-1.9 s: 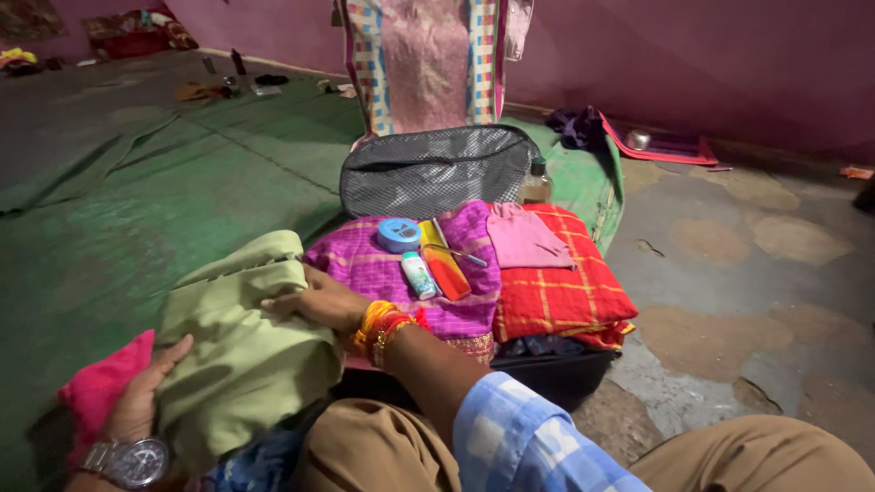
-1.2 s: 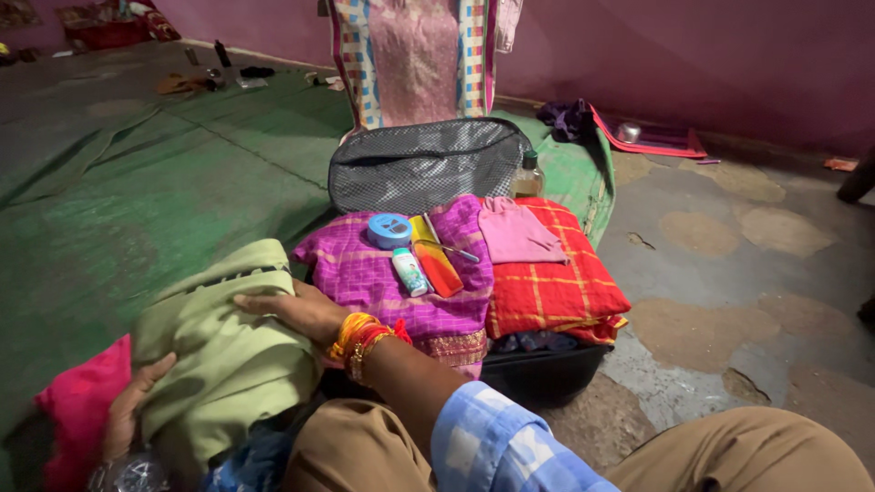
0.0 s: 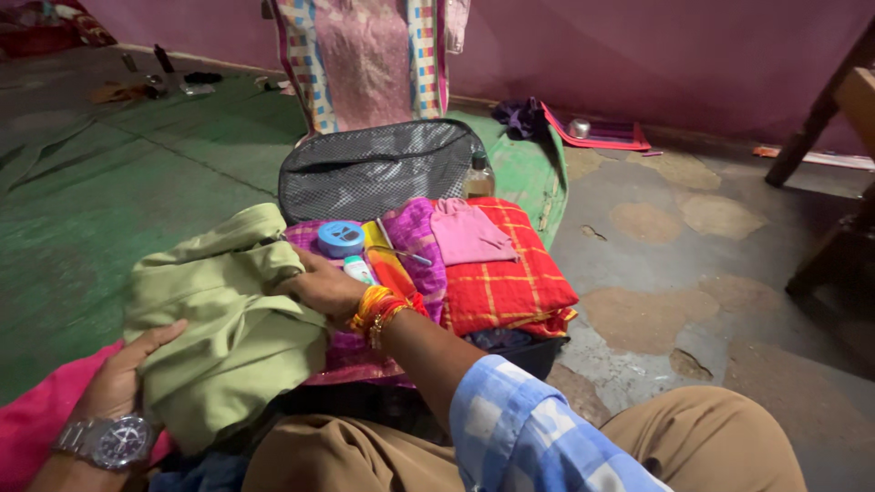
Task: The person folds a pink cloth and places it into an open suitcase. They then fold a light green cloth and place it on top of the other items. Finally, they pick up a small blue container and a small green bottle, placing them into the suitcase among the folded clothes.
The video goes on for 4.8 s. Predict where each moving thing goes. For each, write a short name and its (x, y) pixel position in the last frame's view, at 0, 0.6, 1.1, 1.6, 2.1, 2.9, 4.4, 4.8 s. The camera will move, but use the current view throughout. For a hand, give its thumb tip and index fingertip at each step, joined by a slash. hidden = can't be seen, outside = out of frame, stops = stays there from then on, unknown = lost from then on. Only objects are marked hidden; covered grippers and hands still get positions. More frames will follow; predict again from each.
light green cloth: (226, 328) (268, 311) (296, 304) (326, 287) (348, 261) (374, 242) (373, 252) (345, 252)
left hand: (175, 328)/(199, 321) (206, 299)/(228, 280) (241, 294)/(257, 279) (283, 271)/(296, 268) (306, 237)/(314, 235) (348, 218)/(357, 213) (344, 224)/(332, 210) (311, 226)/(302, 217)
right hand: (273, 293)/(258, 253) (310, 260)/(302, 249) (340, 238)/(333, 248) (371, 231)/(364, 230) (387, 207)/(378, 209) (417, 200)/(408, 203) (417, 205)/(406, 212) (382, 204)/(381, 211)

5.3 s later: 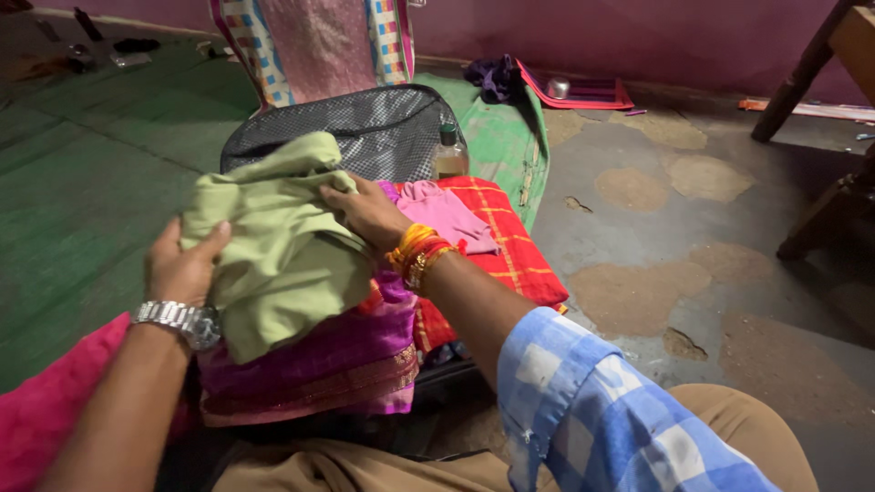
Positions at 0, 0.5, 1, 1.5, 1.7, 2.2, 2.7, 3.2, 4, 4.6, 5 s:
light green cloth: (278, 246) (287, 268) (289, 271) (293, 289) (293, 275) (317, 230) (305, 212) (304, 226) (300, 226) (304, 225) (320, 210)
left hand: (227, 225)/(217, 211) (239, 246)/(211, 233) (236, 252)/(202, 233) (242, 266)/(211, 247) (243, 249)/(215, 234) (275, 202)/(259, 194) (262, 187)/(244, 187) (269, 204)/(257, 204) (256, 204)/(248, 204) (263, 196)/(253, 201) (278, 178)/(274, 188)
right hand: (321, 189)/(313, 187) (324, 215)/(321, 213) (330, 220)/(326, 214) (335, 237)/(332, 230) (331, 221)/(328, 218) (352, 181)/(357, 192) (333, 170)/(342, 175) (336, 191)/(339, 192) (332, 178)/(334, 177) (342, 181)/(336, 174) (357, 174)/(354, 173)

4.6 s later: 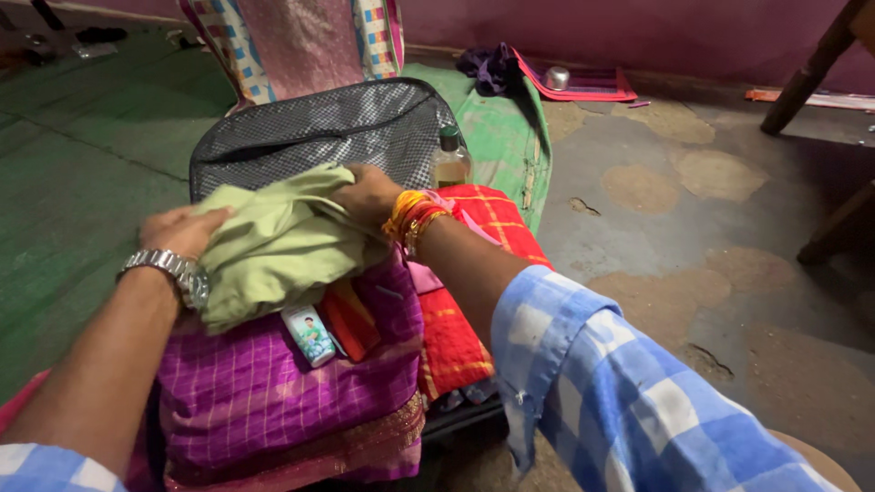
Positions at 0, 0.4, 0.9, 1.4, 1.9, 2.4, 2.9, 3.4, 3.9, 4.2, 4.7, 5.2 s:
light green cloth: (280, 246) (298, 230) (287, 212) (368, 224) (379, 203) (406, 221) (424, 240) (443, 228) (446, 245) (444, 248) (437, 242) (433, 236)
left hand: (228, 215)/(217, 219) (244, 193)/(242, 204) (234, 183)/(260, 174) (328, 217)/(343, 210) (341, 190)/(355, 178) (376, 210)/(387, 205) (386, 201)/(373, 208) (408, 195)/(418, 194) (410, 212)/(372, 200) (409, 217)/(379, 201) (406, 218)/(377, 202) (400, 209)/(381, 196)
right hand: (323, 194)/(316, 185) (340, 186)/(338, 184) (322, 149)/(327, 153) (396, 173)/(390, 162) (422, 161)/(413, 158) (441, 182)/(440, 179) (468, 190)/(477, 211) (489, 159)/(483, 157) (483, 196)/(491, 194) (479, 192)/(496, 189) (478, 211)/(502, 198) (480, 204)/(494, 183)

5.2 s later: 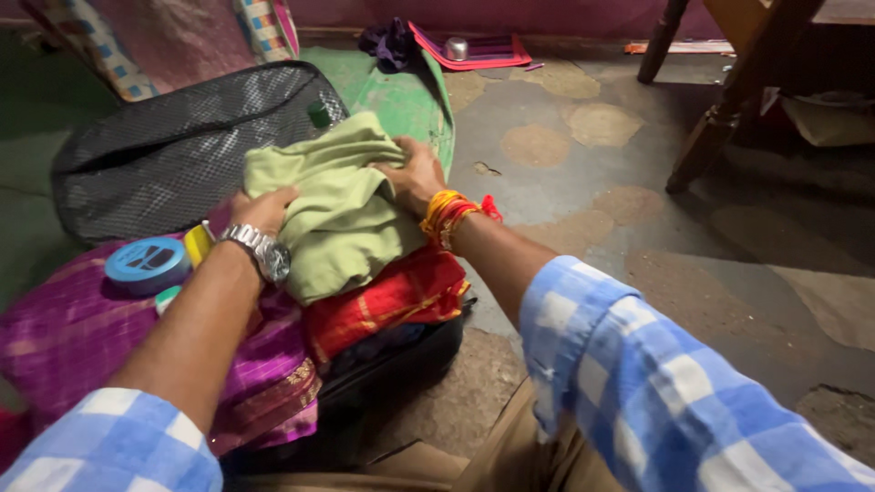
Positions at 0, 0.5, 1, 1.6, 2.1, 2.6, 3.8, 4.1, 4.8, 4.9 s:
light green cloth: (335, 205) (337, 225) (362, 234) (363, 249) (372, 254) (359, 249) (277, 246) (174, 254) outside (8, 214)
left hand: (298, 182)/(280, 172) (309, 200)/(286, 176) (328, 206)/(254, 188) (333, 219)/(252, 198) (343, 231)/(263, 206) (332, 228)/(248, 208) (225, 228)/(172, 237) (51, 267)/(115, 246) (113, 239)/(168, 222) (112, 233)/(171, 203)
right hand: (371, 167)/(386, 148) (372, 185)/(390, 169) (396, 195)/(407, 182) (407, 206)/(417, 191) (425, 210)/(427, 198) (419, 204)/(430, 200) (339, 172)/(352, 165) (151, 130)/(160, 129) outside (14, 5)/(13, 17)

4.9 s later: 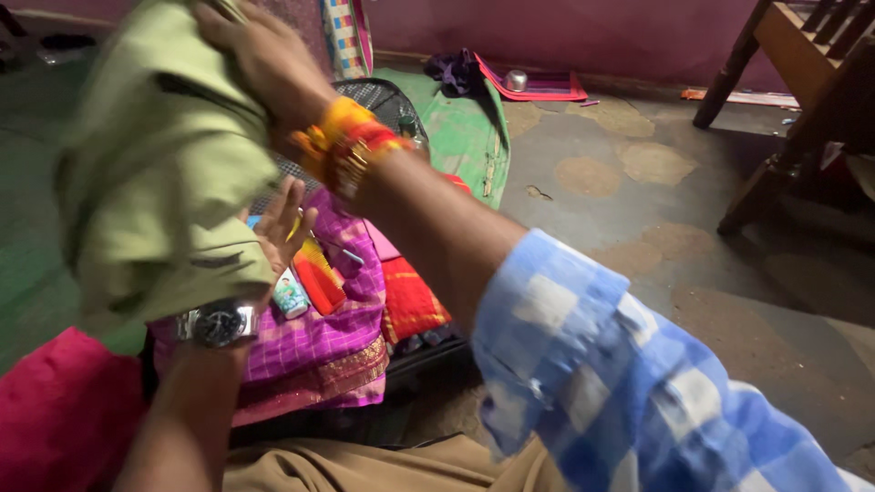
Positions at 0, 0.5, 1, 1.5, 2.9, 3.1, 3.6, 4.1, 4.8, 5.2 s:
light green cloth: (164, 178) (280, 254) (285, 261) (289, 266) (300, 271) (303, 268) (306, 264) (306, 271) (308, 274) (309, 267)
left hand: (229, 204)/(275, 184) (181, 229)/(211, 224) (192, 248)/(177, 259) (194, 271)/(129, 247) (322, 232)/(305, 195) (320, 232)/(300, 200) (297, 225)/(272, 206) (280, 231)/(260, 203) (284, 236)/(264, 200) (252, 198)/(246, 197)
right hand: (206, 11)/(197, 20) (361, 163)/(351, 161) (393, 196)/(388, 193) (376, 185)/(382, 194) (336, 247)/(341, 186) (338, 252)/(345, 188) (340, 250)/(348, 193) (338, 252)/(345, 190) (305, 249)/(305, 205) (307, 246)/(312, 208)

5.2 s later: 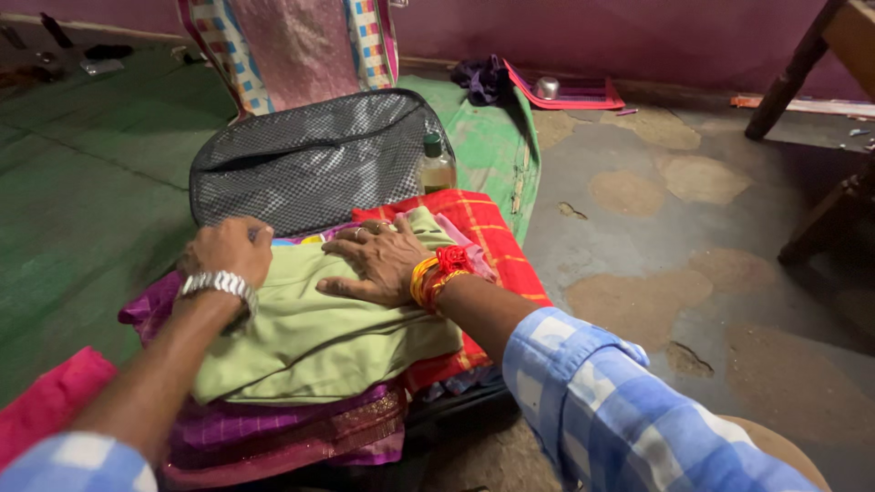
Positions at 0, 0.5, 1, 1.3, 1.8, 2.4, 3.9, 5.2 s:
small round blue container: (282, 242) (286, 253) (277, 233) (276, 230) (281, 207) (296, 186) (322, 199) (321, 208)
left hand: (267, 234)/(261, 232) (294, 263)/(264, 254) (297, 239)/(277, 219) (296, 220)/(271, 202) (297, 212)/(284, 184) (314, 227)/(306, 230) (309, 237)/(311, 248) (313, 235)/(312, 248)
right hand: (320, 291)/(328, 245) (321, 291)/(326, 243) (319, 287)/(327, 242) (317, 269)/(322, 239) (320, 218)/(304, 192) (337, 203)/(324, 173) (346, 216)/(337, 192) (344, 216)/(327, 199)

